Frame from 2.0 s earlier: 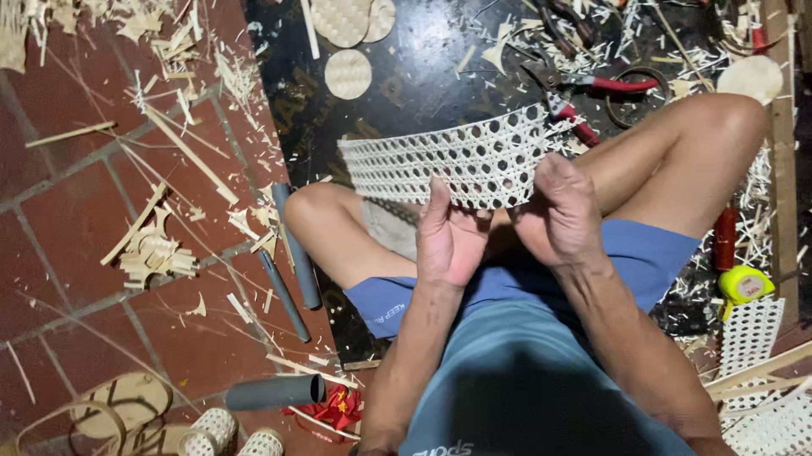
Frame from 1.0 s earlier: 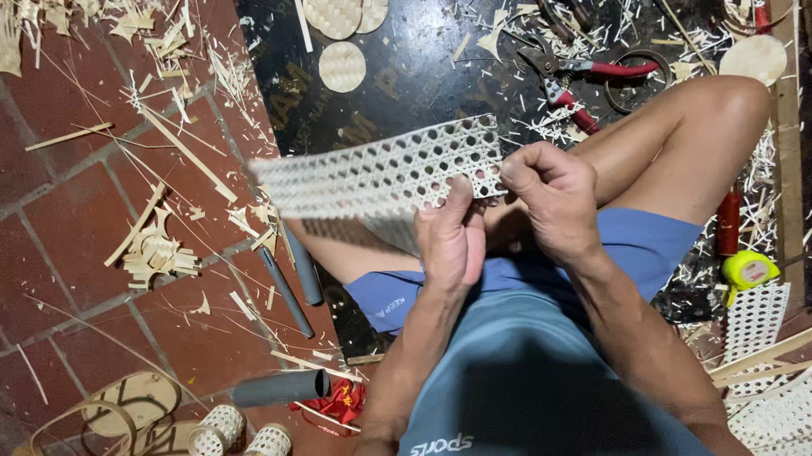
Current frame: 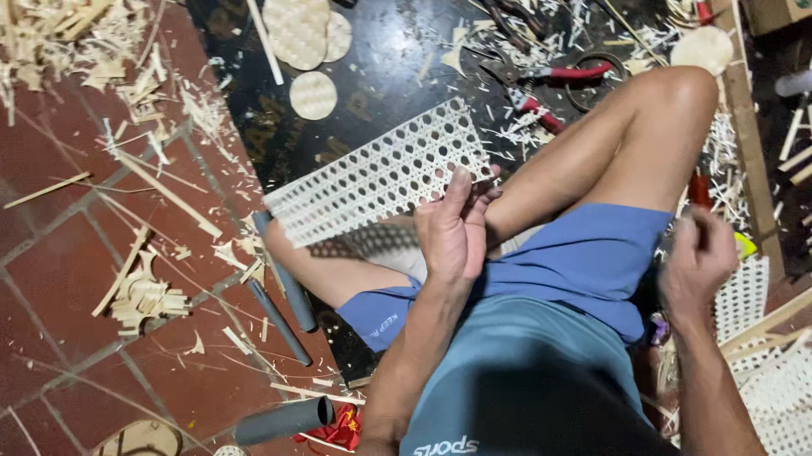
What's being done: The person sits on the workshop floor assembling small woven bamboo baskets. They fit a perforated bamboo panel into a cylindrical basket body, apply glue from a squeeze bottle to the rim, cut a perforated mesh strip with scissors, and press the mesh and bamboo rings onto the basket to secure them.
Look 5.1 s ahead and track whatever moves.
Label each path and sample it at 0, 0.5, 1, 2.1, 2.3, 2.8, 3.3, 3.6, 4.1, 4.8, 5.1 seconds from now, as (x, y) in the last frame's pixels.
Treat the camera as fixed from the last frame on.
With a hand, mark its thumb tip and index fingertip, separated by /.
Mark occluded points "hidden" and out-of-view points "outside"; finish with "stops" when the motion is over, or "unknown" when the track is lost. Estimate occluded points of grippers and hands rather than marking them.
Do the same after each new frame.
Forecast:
white perforated woven mesh strip: (378, 177) (395, 174) (417, 168) (443, 165) (459, 165) (380, 270) (408, 253) (419, 250) (406, 240) (385, 226) (373, 232)
left hand: (460, 178)/(467, 172) (492, 174)/(491, 170) (520, 189)/(530, 182) (531, 185)/(527, 183) (523, 192)/(529, 182) (336, 243)/(357, 220) (405, 273)/(396, 232) (423, 274)/(418, 245) (439, 280)/(380, 228) (378, 245)/(357, 210) (393, 262)/(341, 214)
right hand: (671, 230)/(673, 221) (632, 328)/(645, 321) (597, 234)/(642, 203) (651, 261)/(668, 242) (550, 218)/(563, 177) (461, 327)/(434, 321) (413, 234)/(413, 223) (417, 221)/(407, 221) (418, 231)/(408, 191) (395, 216)/(385, 192) (461, 27)/(462, 37)

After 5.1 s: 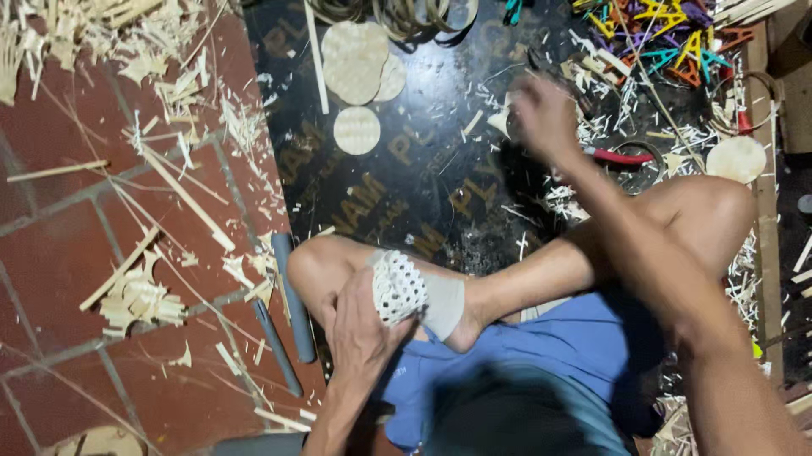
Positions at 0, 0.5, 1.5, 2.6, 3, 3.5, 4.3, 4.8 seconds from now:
white perforated woven mesh strip: (397, 288) (392, 287) (396, 279) (421, 288) (427, 294) (427, 301) (432, 307) (418, 304)
thin bamboo ring: hidden hidden (476, 0) (427, 287) (429, 289) (429, 297) (436, 300) (418, 294)
left hand: (411, 319)/(370, 267) (418, 317)/(362, 263) (420, 313)/(364, 256) (452, 313)/(387, 274) (459, 316)/(391, 287) (458, 324)/(389, 296) (462, 334)/(398, 306) (447, 334)/(380, 292)
right hand: (511, 100)/(509, 107) outside (481, 6)/outside (452, 249)/(442, 250) (437, 260)/(436, 251) (432, 264)/(430, 258) (429, 272)/(422, 271) (446, 265)/(436, 261)

